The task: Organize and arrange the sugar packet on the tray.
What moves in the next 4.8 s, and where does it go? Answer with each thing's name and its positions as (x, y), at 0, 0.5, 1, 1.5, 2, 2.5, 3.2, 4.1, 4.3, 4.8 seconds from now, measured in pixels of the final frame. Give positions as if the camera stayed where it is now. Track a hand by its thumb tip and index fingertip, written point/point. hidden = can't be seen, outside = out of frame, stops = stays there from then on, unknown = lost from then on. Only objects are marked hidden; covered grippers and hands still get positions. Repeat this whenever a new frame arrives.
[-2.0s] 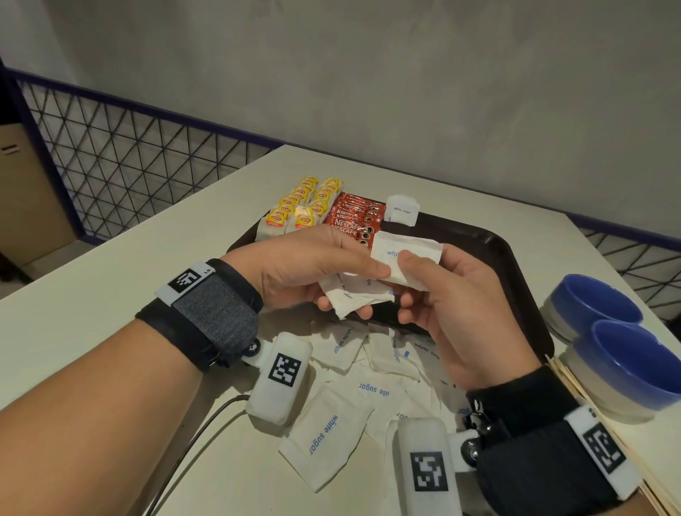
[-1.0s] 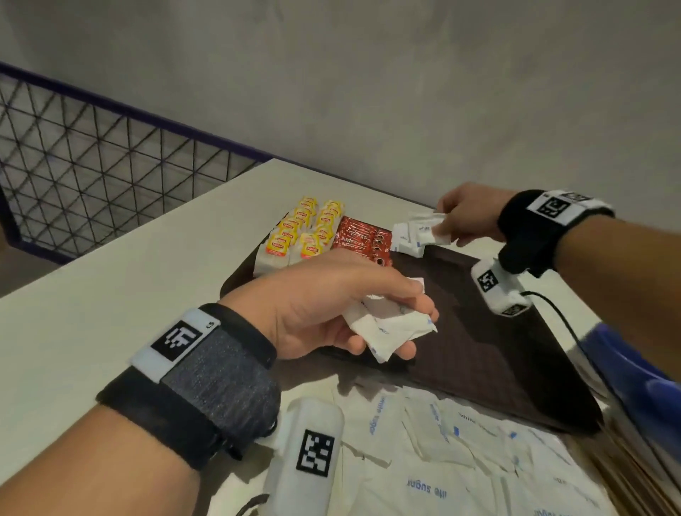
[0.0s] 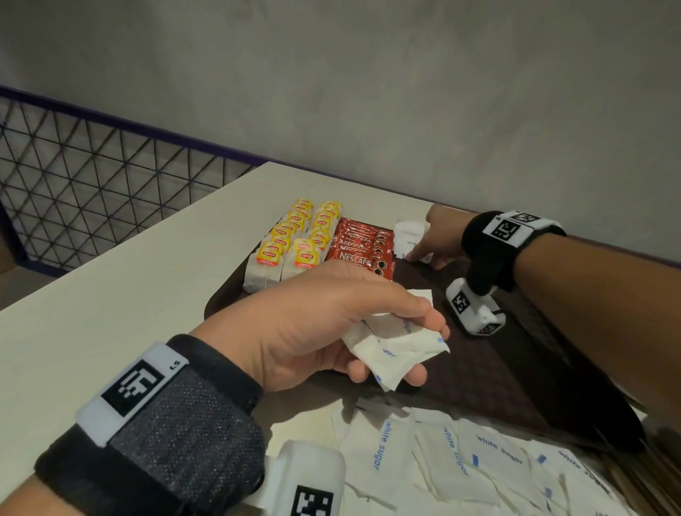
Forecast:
small bunch of white sugar packets: (396, 343) (399, 346) (394, 319) (428, 351) (459, 305) (439, 311) (433, 333) (444, 353) (441, 356) (437, 349)
white sugar packet: hidden hidden hidden (465, 328) (543, 324) (504, 322) (539, 290) (486, 307) (487, 314) (504, 315)
left hand: (422, 310)/(437, 336) (403, 329)/(435, 312) (413, 305)/(423, 266) (456, 346)/(482, 296) (472, 322)/(448, 236) (478, 322)/(469, 264) (451, 317)/(462, 301) (476, 310)/(489, 308) (472, 309)/(483, 311) (477, 314)/(476, 319)
right hand: (404, 261)/(425, 233) (409, 256)/(424, 247) (438, 223)/(447, 234) (460, 347)/(442, 350) (556, 342)/(542, 326) (497, 345)/(475, 314) (540, 307)/(502, 284) (506, 319)/(505, 289) (507, 320)/(504, 306) (516, 318)/(505, 298)

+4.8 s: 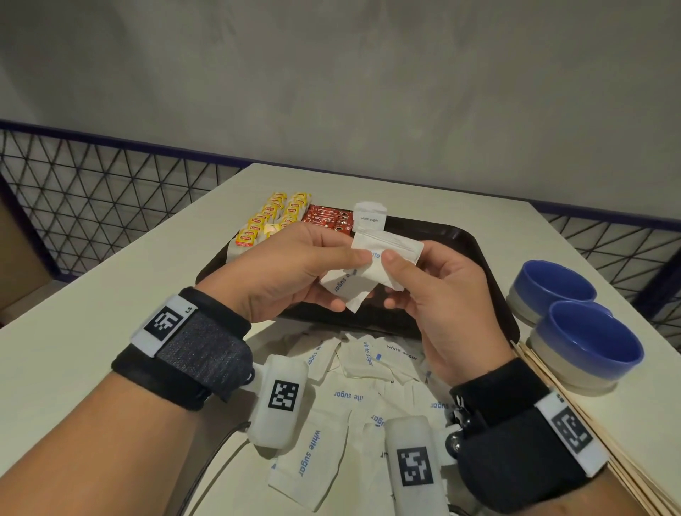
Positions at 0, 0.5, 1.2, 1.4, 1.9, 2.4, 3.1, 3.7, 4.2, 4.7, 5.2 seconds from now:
small bunch of white sugar packets: (347, 285) (350, 293) (334, 283) (331, 283) (341, 285) (342, 279) (336, 271) (351, 279) (352, 280) (353, 279) (350, 258)
white sugar packet: (387, 256) (385, 254) (371, 264) (370, 265) (379, 258) (379, 255) (371, 216) (363, 223) (359, 220) (356, 220) (359, 229)
left hand: (368, 257)/(377, 264) (373, 261)/(383, 269) (368, 241)/(369, 263) (371, 238)/(370, 264) (371, 255)/(372, 272) (367, 250)/(372, 262) (349, 248)/(352, 248) (362, 258)/(366, 261) (362, 258)/(369, 261) (362, 256)/(370, 259) (340, 259)/(349, 230)
right hand: (390, 256)/(385, 245) (393, 251)/(386, 240) (378, 267)/(363, 259) (370, 274)/(359, 264) (371, 270)/(368, 260) (380, 263)/(377, 258) (388, 219)/(389, 214) (373, 227)/(385, 228) (362, 234)/(380, 225) (365, 237)/(377, 231) (380, 213)/(388, 214)

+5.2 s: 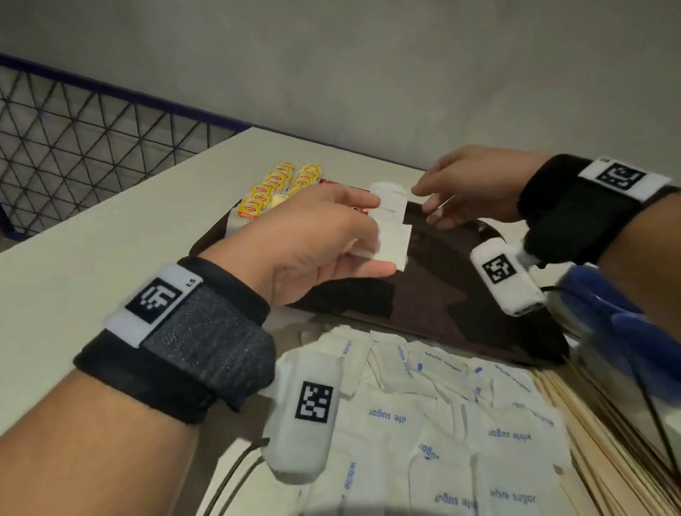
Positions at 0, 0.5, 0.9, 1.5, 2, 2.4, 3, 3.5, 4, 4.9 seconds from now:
small bunch of white sugar packets: (387, 244) (367, 218) (363, 223) (386, 222) (398, 233) (410, 225) (414, 225) (429, 236) (425, 231) (407, 204)
white sugar packet: hidden (352, 345) (353, 336) (441, 214) (417, 238) (439, 225) (432, 225) (437, 239) (432, 234) (412, 206)
left hand: (377, 243)/(388, 209) (355, 220)/(361, 185) (352, 219)/(370, 209) (375, 242)/(388, 222) (390, 237)/(403, 210) (397, 245)/(410, 218) (386, 200)/(393, 212) (419, 220)/(421, 233) (408, 232)/(409, 228) (383, 189)/(389, 203)
right hand: (414, 194)/(421, 196) (359, 382)/(327, 321) (358, 329)/(345, 341) (441, 208)/(442, 191) (415, 239)/(406, 235) (446, 224)/(416, 224) (440, 224)/(432, 218) (428, 226)/(426, 212) (435, 223)/(426, 211) (413, 203)/(415, 200)

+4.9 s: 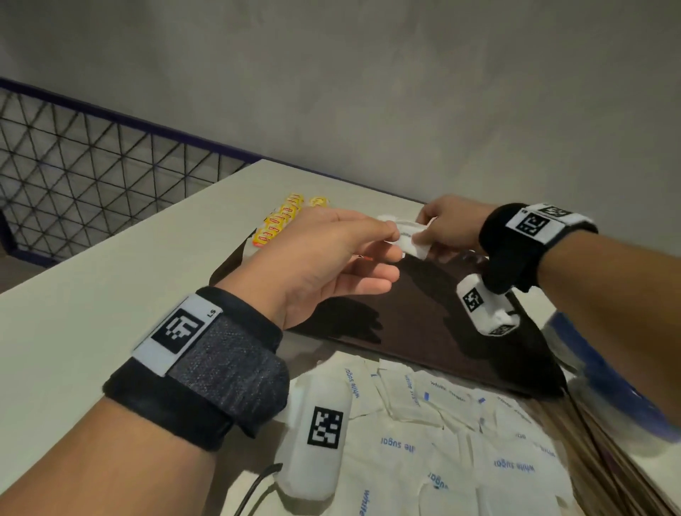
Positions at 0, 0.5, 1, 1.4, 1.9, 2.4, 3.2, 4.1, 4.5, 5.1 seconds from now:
small bunch of white sugar packets: (411, 238) (402, 246) (393, 243) stops
white sugar packet: (415, 240) (404, 248) (394, 245) stops
large bunch of white sugar packets: (436, 426) (436, 426) (436, 426) (436, 426) (436, 426) (436, 426) (448, 506) (423, 444) (439, 406) (396, 428)
left hand: (394, 229)/(398, 241) (383, 224)/(387, 231) (370, 214)/(373, 221) (372, 213)/(375, 222) (515, 396)/(427, 350) outside/(349, 464) outside/(399, 383) (448, 510)/(358, 382) (427, 486)/(355, 383) (379, 477)/(360, 375)
right hand: (416, 238)/(418, 235) (399, 251)/(403, 244) (387, 258)/(407, 249) (386, 253)/(404, 244) (469, 409)/(461, 376) outside/(457, 427) (451, 492)/(405, 385) (448, 484)/(442, 404) (451, 410)/(445, 377) (392, 501)/(365, 403)

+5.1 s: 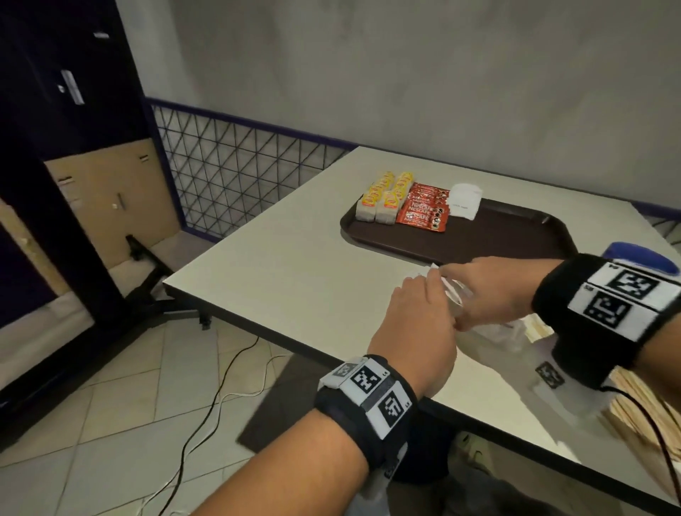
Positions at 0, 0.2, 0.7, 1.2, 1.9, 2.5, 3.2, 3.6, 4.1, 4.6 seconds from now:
large bunch of white sugar packets: (452, 291) (457, 296) (462, 289) (495, 263) (486, 249) (468, 168) (458, 213) (461, 218) (457, 216) (455, 214)
left hand: (442, 319)/(433, 267) (442, 322)/(440, 260) (443, 327)/(439, 262) (456, 333)/(437, 264) (460, 244)/(438, 219) (494, 134)/(507, 158) (477, 196)/(475, 199) (483, 217)/(483, 205) (474, 213)/(471, 203) (467, 202)/(460, 197)
right hand: (448, 326)/(435, 287) (451, 338)/(438, 293) (461, 297)/(453, 285) (495, 262)/(483, 246) (503, 245)/(487, 225) (477, 157)/(464, 148) (461, 215)/(462, 197) (487, 203)/(484, 194) (499, 207)/(488, 207) (487, 212)/(498, 197)

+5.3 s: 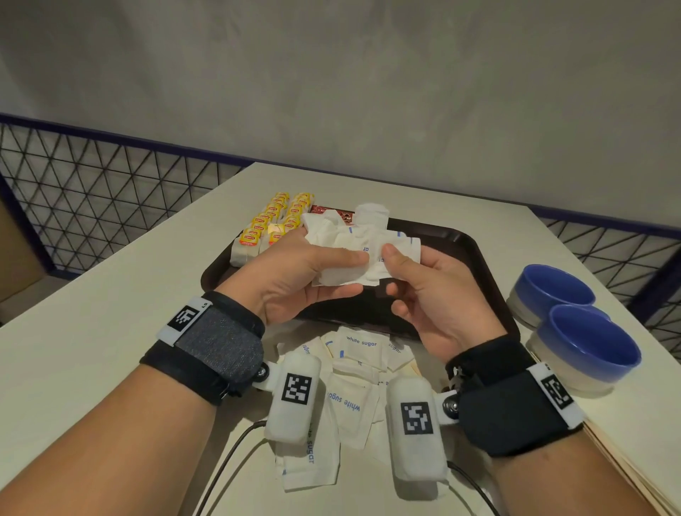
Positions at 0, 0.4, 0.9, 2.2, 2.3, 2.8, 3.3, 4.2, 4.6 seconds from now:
large bunch of white sugar packets: (356, 250) (351, 251) (351, 255) (346, 255) (346, 254) (342, 253) (332, 251) (307, 241) (311, 244)
thin stack of white sugar packets: hidden hidden (397, 255) (396, 257) (396, 253) (383, 265) (378, 261) (385, 218) (380, 231)
left hand: (368, 252)/(362, 230) (361, 235)/(357, 230) (358, 240)/(354, 234) (359, 246)/(352, 233) (358, 243)/(348, 231) (369, 250)/(364, 234) (358, 234)/(351, 226) (330, 218)/(317, 223) (319, 244)/(314, 234)
right hand: (385, 250)/(379, 247) (373, 254)/(370, 249) (389, 249)/(386, 236) (405, 242)/(423, 224) (406, 237)/(420, 229) (375, 248)/(383, 254) (378, 251)/(372, 264) (385, 223)/(382, 224) (378, 227)/(384, 224)

